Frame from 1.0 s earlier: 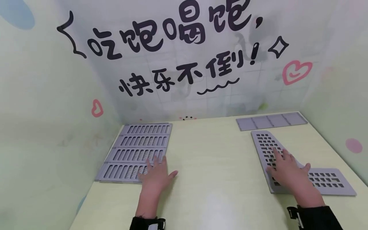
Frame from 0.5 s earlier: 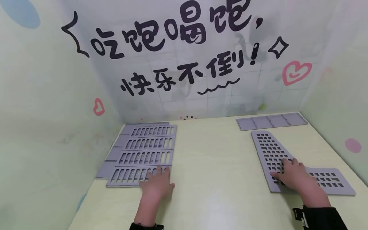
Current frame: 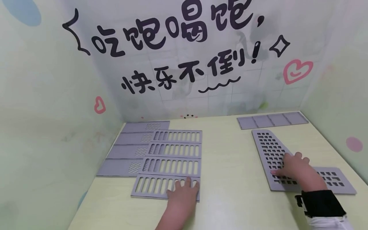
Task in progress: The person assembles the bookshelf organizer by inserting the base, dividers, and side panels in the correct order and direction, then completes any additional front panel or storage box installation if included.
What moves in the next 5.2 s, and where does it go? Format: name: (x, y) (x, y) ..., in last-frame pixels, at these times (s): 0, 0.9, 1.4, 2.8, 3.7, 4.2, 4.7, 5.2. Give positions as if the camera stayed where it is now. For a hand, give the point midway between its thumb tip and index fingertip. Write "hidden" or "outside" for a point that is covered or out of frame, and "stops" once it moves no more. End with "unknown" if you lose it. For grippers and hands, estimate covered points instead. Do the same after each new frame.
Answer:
slotted purple base panel: (171, 161) (209, 170) (209, 170) hidden (208, 161) stops
L-shaped perforated purple divider: (282, 164) (283, 161) (284, 159) (261, 111) (253, 114) (245, 115) (215, 115) (197, 115)
left hand: (189, 190) (219, 200) (213, 196) unknown

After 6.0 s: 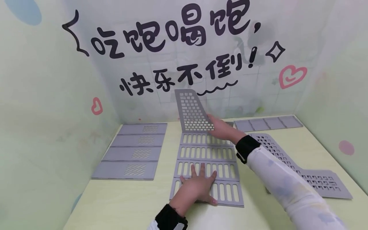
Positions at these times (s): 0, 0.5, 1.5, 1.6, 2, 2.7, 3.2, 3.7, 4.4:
L-shaped perforated purple divider: (284, 160) (281, 167) (269, 140) (263, 133) (255, 132) (253, 132) (253, 131) (249, 130) hidden
right hand: (202, 122) (257, 144) (265, 119) (262, 118) (253, 120) (250, 119) (250, 120) (247, 122) unknown

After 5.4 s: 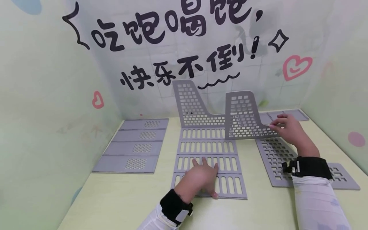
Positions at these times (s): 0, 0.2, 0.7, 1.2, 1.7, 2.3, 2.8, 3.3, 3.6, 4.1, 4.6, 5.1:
L-shaped perforated purple divider: (246, 121) (245, 122) (239, 117) (229, 119) (217, 119) (196, 122) stops
L-shaped perforated purple divider: (281, 160) (281, 160) (281, 160) (281, 160) (281, 160) (281, 160) (281, 160) (282, 160) (283, 155) (269, 132) (263, 135) (223, 136)
right hand: (266, 127) (265, 127) (268, 120) (260, 125) (247, 124) (229, 130) (245, 130) (269, 144) (270, 127) (269, 109) (259, 122) (219, 134)

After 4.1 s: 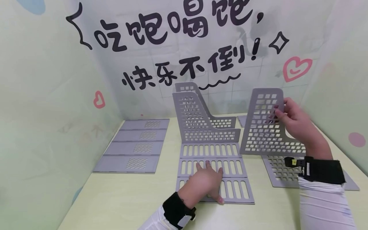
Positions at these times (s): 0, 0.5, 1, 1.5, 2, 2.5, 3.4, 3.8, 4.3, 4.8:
slotted purple base panel: (212, 158) (212, 158) (212, 159) (212, 161) (199, 164) (201, 164) (212, 155) (211, 149) stops
L-shaped perforated purple divider: (190, 89) (190, 89) (190, 89) (190, 89) (190, 89) (190, 89) (190, 89) (190, 82) stops
L-shaped perforated purple divider: (196, 122) (196, 122) (196, 122) (196, 122) (196, 122) (196, 122) (196, 122) (190, 91) (189, 90) (189, 89)
L-shaped perforated purple divider: (270, 131) (263, 134) (223, 135) (197, 137) (192, 139) (193, 140) (195, 133) (196, 127) (195, 124) (188, 103)
L-shaped perforated purple divider: (282, 169) (282, 169) (282, 169) (282, 169) (282, 169) (282, 169) (282, 169) (282, 169) (283, 160) (288, 155)
left hand: (218, 185) (218, 184) (219, 184) (217, 183) (219, 184) (218, 184) (218, 181) (216, 174) (209, 167) (181, 161)
right hand: (269, 110) (259, 123) (219, 134) (197, 133) (194, 133) (193, 135) (276, 115) (275, 139) (272, 144) (277, 131)

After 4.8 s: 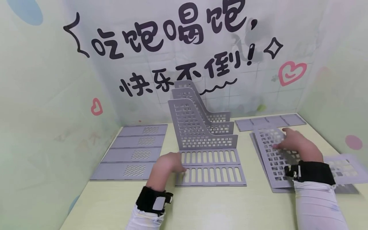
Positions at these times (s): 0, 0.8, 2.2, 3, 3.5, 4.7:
slotted purple base panel: (209, 152) (209, 153) (209, 170) (209, 170) (209, 172) (213, 174)
L-shaped perforated purple divider: (282, 161) (266, 140) (201, 146) (195, 145) (189, 144) (194, 145)
left hand: (178, 166) (173, 175) (173, 175) (172, 174) (172, 173) (179, 171)
right hand: (274, 135) (263, 129) (207, 145) (238, 156) (233, 151) (269, 148)

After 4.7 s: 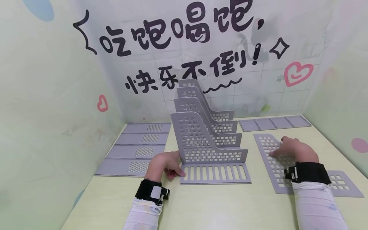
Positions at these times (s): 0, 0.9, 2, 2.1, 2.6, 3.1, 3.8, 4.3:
slotted purple base panel: (214, 171) (215, 169) (214, 168) (214, 168) (213, 168) (213, 168) (193, 170) (193, 171)
L-shaped perforated purple divider: (282, 166) (280, 150) (278, 154) (279, 154) (260, 155) (263, 156) (223, 160) (222, 157)
left hand: (181, 166) (178, 169) (176, 167) (175, 172) (175, 177) stops
right hand: (272, 148) (268, 129) (271, 143) (272, 145) (253, 148) (255, 151) (219, 158) (234, 164)

